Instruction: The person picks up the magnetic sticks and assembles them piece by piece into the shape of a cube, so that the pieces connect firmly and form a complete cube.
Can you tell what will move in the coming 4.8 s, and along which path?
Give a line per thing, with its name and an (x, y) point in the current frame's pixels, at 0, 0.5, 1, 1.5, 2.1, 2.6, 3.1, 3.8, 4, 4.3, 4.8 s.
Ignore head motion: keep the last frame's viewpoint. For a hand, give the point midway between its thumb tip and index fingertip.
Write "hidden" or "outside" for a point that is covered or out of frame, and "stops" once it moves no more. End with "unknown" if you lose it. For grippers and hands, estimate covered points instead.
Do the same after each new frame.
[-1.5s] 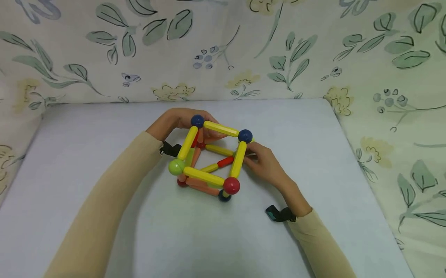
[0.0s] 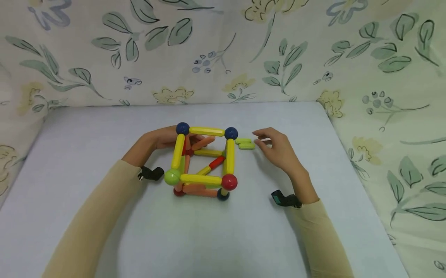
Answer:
long salmon magnetic stick: (203, 143) (192, 149) (192, 148) (188, 148) (188, 147) (183, 149) (186, 150) (185, 150) (187, 150) stops
short lime-green magnetic stick: (243, 141) (241, 141) (234, 132) (212, 131) (208, 138) (208, 139) (208, 141) (207, 142) (207, 143) (211, 139) (211, 139)
left hand: (199, 143) (192, 140) (197, 146) (198, 147) (197, 147) (201, 144) (205, 145) (201, 149) (202, 146) (193, 129) (160, 166)
right hand: (253, 140) (244, 149) (232, 131) (213, 132) (216, 132) (219, 138) (217, 141) (218, 142) (219, 142) (229, 141) (238, 141)

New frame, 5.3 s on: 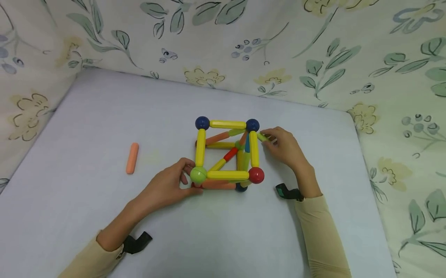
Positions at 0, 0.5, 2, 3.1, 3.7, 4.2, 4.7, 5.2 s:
short lime-green magnetic stick: (263, 138) (265, 139) (267, 141) (278, 148) (250, 152) (247, 152) stops
long salmon magnetic stick: (132, 158) (132, 158) (235, 131) (236, 140) (235, 138) (234, 137) (233, 139) (233, 143)
left hand: (198, 182) (201, 176) (228, 134) (233, 143) stops
right hand: (262, 138) (263, 139) (264, 142) (272, 150) (245, 154) stops

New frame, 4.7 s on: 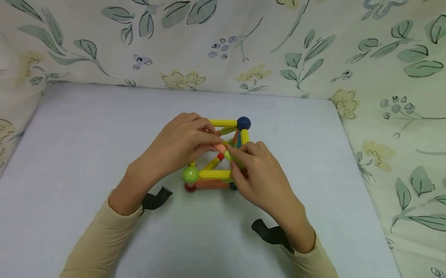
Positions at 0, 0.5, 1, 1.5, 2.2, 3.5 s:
right hand: (229, 157) (229, 159) (236, 150) (230, 164) (234, 155) (231, 158)

